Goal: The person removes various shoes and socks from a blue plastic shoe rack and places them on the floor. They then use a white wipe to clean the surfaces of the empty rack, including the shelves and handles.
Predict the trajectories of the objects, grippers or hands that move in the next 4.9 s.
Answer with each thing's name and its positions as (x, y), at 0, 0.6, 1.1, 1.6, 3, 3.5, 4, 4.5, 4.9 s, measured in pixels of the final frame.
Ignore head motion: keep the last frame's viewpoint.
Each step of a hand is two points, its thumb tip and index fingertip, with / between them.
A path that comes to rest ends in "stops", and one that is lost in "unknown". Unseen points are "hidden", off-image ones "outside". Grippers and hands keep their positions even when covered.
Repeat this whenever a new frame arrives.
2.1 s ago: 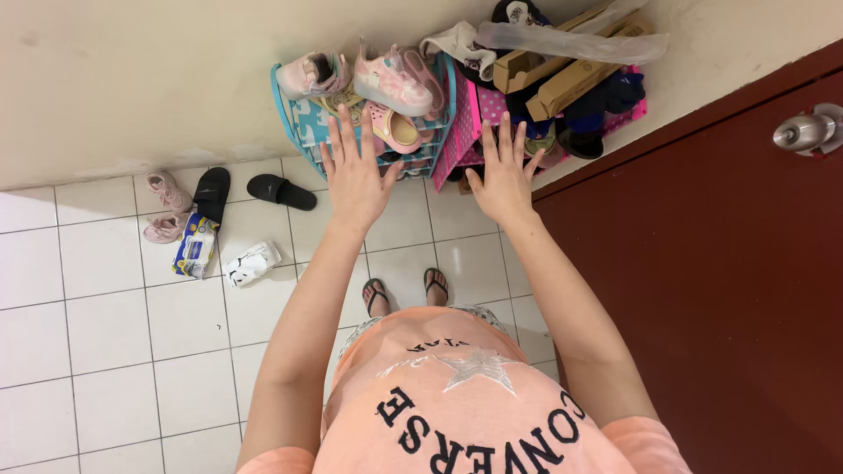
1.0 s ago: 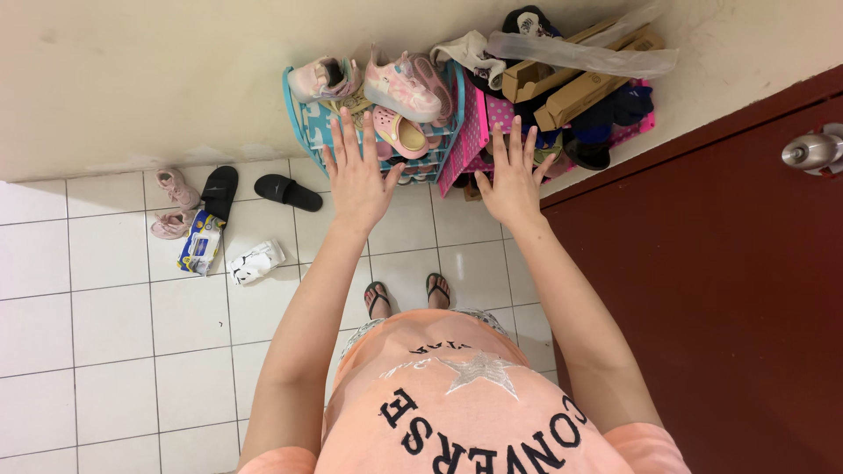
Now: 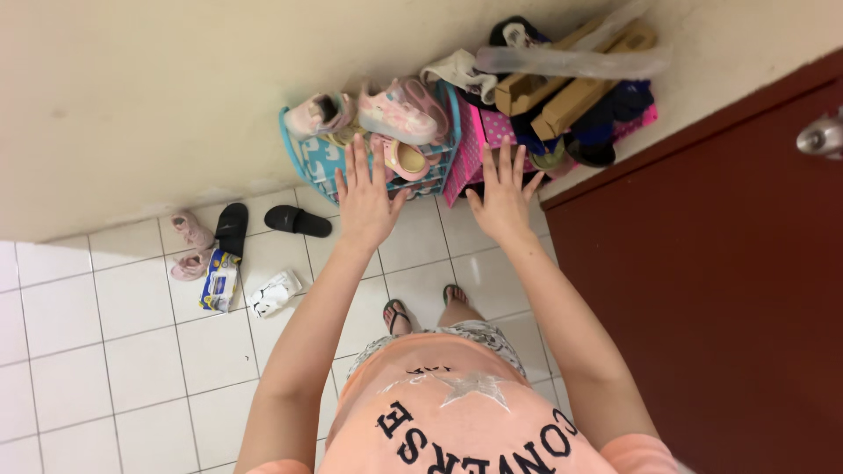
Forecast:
long cardboard boxes with plastic wrap: (574, 79) (574, 79) (585, 102) (577, 108) (529, 101) (382, 152) (217, 247) (201, 335) (241, 376)
left hand: (408, 195)/(373, 138) (488, 133)/(498, 96) (546, 94)/(548, 85) (546, 124)/(552, 119) (528, 145)/(497, 107) (410, 203)/(362, 169) (257, 281)/(235, 262) (213, 325)/(203, 342) (255, 358)/(236, 386)
right hand: (467, 194)/(486, 143) (507, 178)/(543, 138) (534, 160)/(575, 134) (553, 149)/(584, 145) (507, 172)/(540, 135) (406, 246)/(412, 178) (267, 294)/(248, 254) (234, 283)/(223, 258) (284, 276)/(271, 257)

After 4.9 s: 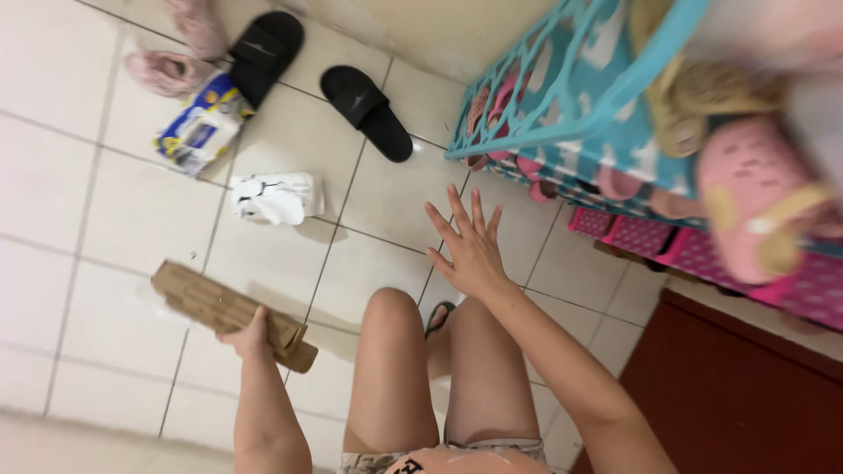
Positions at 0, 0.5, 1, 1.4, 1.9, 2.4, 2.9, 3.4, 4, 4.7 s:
long cardboard boxes with plastic wrap: (229, 313) (242, 324) (240, 272) stops
bundle of dark and white socks: outside outside outside outside outside outside outside outside (696, 438) (61, 441)
left hand: (267, 307)/(218, 333) (292, 308)/(245, 345) (436, 187)/(393, 164) outside outside outside outside outside outside outside
right hand: (428, 253)/(427, 206) (461, 238)/(472, 191) (599, 267)/(642, 208) outside outside outside outside outside outside outside/(53, 436)

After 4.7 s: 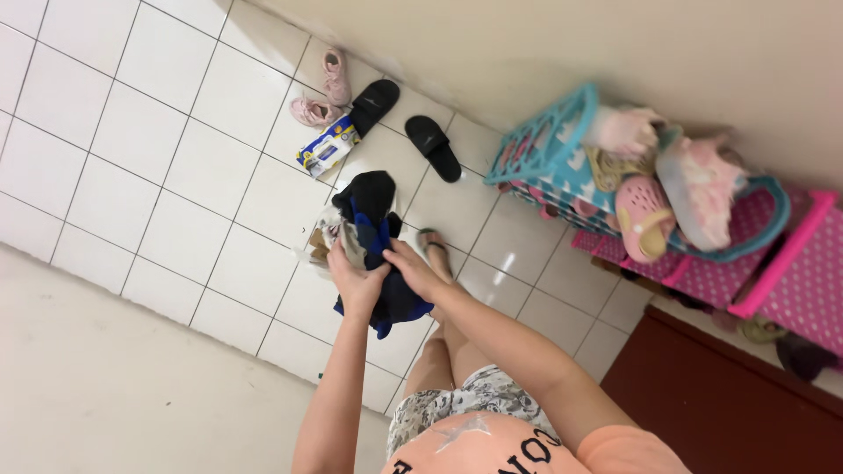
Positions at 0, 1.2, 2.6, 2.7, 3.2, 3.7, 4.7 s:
bundle of dark and white socks: (370, 250) (343, 188) (621, 149) stops
pink child's sneaker: (622, 133) (622, 133) (831, 98) (839, 90) (792, 132) (776, 129) (787, 114)
pink child's sneaker: (698, 187) (698, 187) (832, 183) (837, 177) outside (778, 95) (740, 100)
left hand: (384, 261)/(341, 235) (349, 191)/(345, 197) (728, 139)/(746, 127) (738, 135)/(747, 128) (707, 189)/(720, 176) (662, 239)/(672, 230) (668, 178)/(713, 147)
right hand: (388, 251)/(380, 241) (370, 199)/(375, 173) (775, 189)/(794, 176) (762, 192)/(781, 184) (807, 217)/outside (691, 164)/(708, 153) (677, 176)/(692, 166)

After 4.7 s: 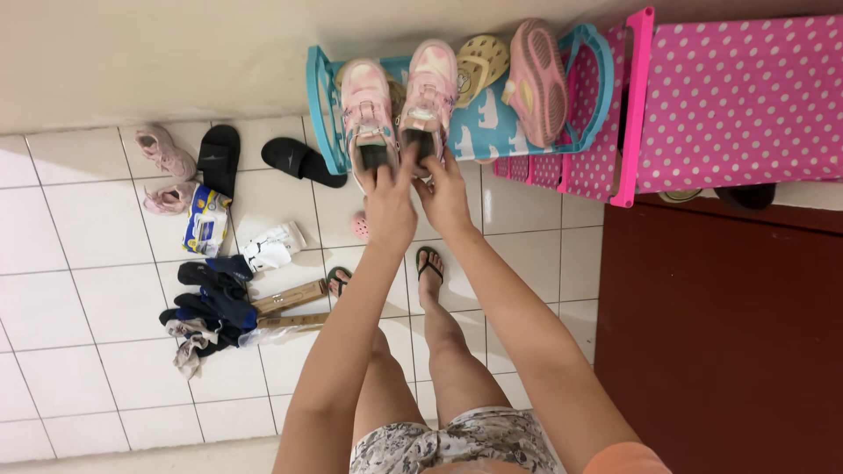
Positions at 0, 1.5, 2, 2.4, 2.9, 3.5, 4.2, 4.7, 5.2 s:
pink child's sneaker: (427, 103) (312, 252) (320, 247) (328, 251) stops
pink child's sneaker: (367, 121) (298, 260) (308, 256) (316, 262) stops
pink clog with yellow strap: (360, 225) (360, 225) (360, 225) (360, 225) (374, 244) (357, 239) (359, 239) (364, 228) (365, 209)
pink clog with yellow strap: (536, 83) (536, 83) (536, 83) (536, 83) hidden hidden (582, 20) (463, 158) (407, 223)
black slide sandal: (303, 162) (303, 162) (303, 162) (303, 162) (283, 173) (286, 203) stops
left hand: (401, 198)/(412, 150) (327, 281)/(324, 263) (334, 266)/(332, 257) (349, 239)/(343, 228) (325, 184)/(322, 179) (384, 259)/(374, 244) (375, 267)/(367, 259) (376, 246)/(373, 239) (385, 243)/(375, 230)
right hand: (417, 181)/(422, 165) (337, 272)/(337, 266) (346, 262)/(343, 255) (377, 271)/(364, 243) (397, 261)/(390, 235) (377, 247)/(382, 235) (550, 118)/(565, 100) unknown

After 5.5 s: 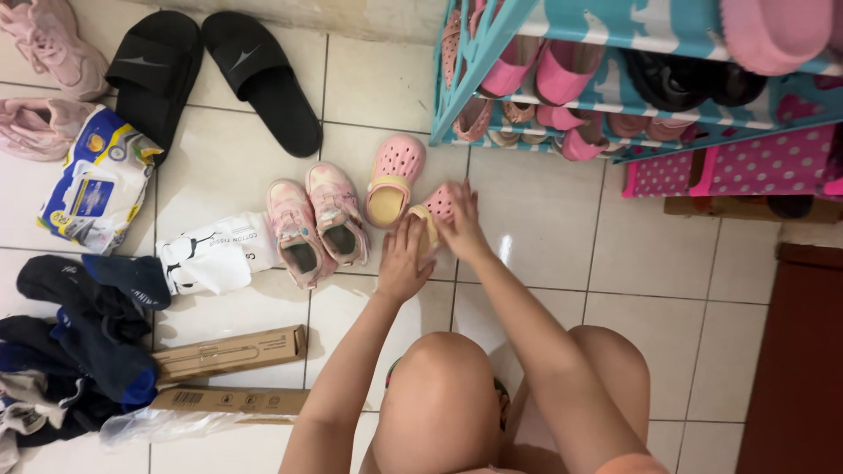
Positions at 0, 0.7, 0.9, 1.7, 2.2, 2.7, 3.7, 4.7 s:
pink clog with yellow strap: (393, 180) (372, 177) (345, 162) (348, 132) stops
pink clog with yellow strap: (435, 219) (407, 202) (388, 165) (400, 130) stops
pair of yellow flip-flops: hidden hidden hidden outside outside outside (407, 227) (414, 240)
left hand: (433, 262)/(418, 219) (406, 238)/(390, 199) (391, 196)/(369, 168) outside (692, 75)/(741, 28) outside (385, 256)/(372, 239) (557, 187)/(569, 152)
right hand: (435, 218)/(449, 185) (446, 236)/(441, 193) (458, 244)/(455, 196) unknown

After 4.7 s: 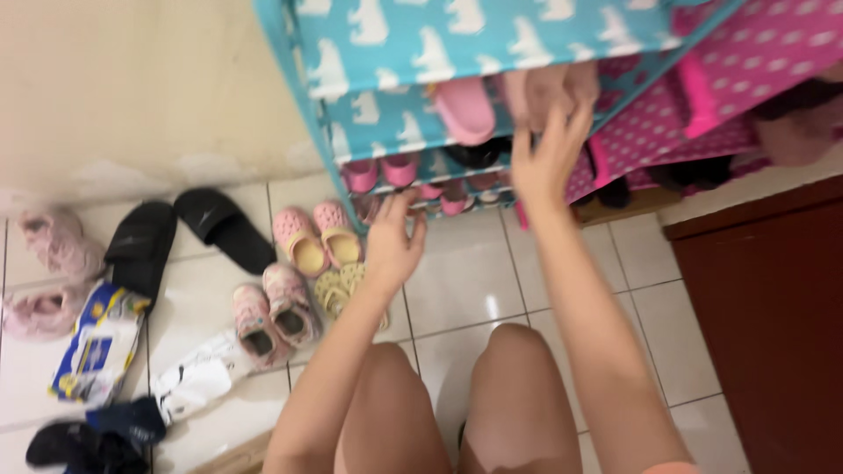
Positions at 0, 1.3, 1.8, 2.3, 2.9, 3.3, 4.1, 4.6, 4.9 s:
peach flip-flop: (537, 95) (537, 95) (537, 75) (389, 212) (298, 260) (299, 254) (302, 248) (302, 248) hidden
peach flip-flop: (580, 84) (578, 64) (593, 49) (468, 193) (334, 243) (319, 223) stops
pink slide with colorful charms: (464, 109) (464, 109) (464, 109) (464, 109) (464, 109) (464, 109) (450, 88) (315, 273) (293, 263)
pink slide with colorful charms: hidden hidden hidden (502, 88) (502, 88) (502, 88) (509, 79) (360, 259) (327, 244)
left hand: (420, 218)/(416, 195) (534, 139)/(502, 114) (544, 104)/(508, 81) (401, 274)/(393, 245) (313, 296)/(290, 283) (333, 272)/(320, 255) (482, 123)/(467, 96) (345, 319)/(327, 298) (332, 292)/(313, 281)
right hand: (523, 119)/(552, 94) (575, 81)/(564, 61) (562, 53)/(590, 15) (460, 253)/(480, 227) (351, 277)/(349, 259) (437, 226)/(424, 215) (495, 112)/(518, 64) (365, 301)/(372, 268) (337, 287)/(335, 254)

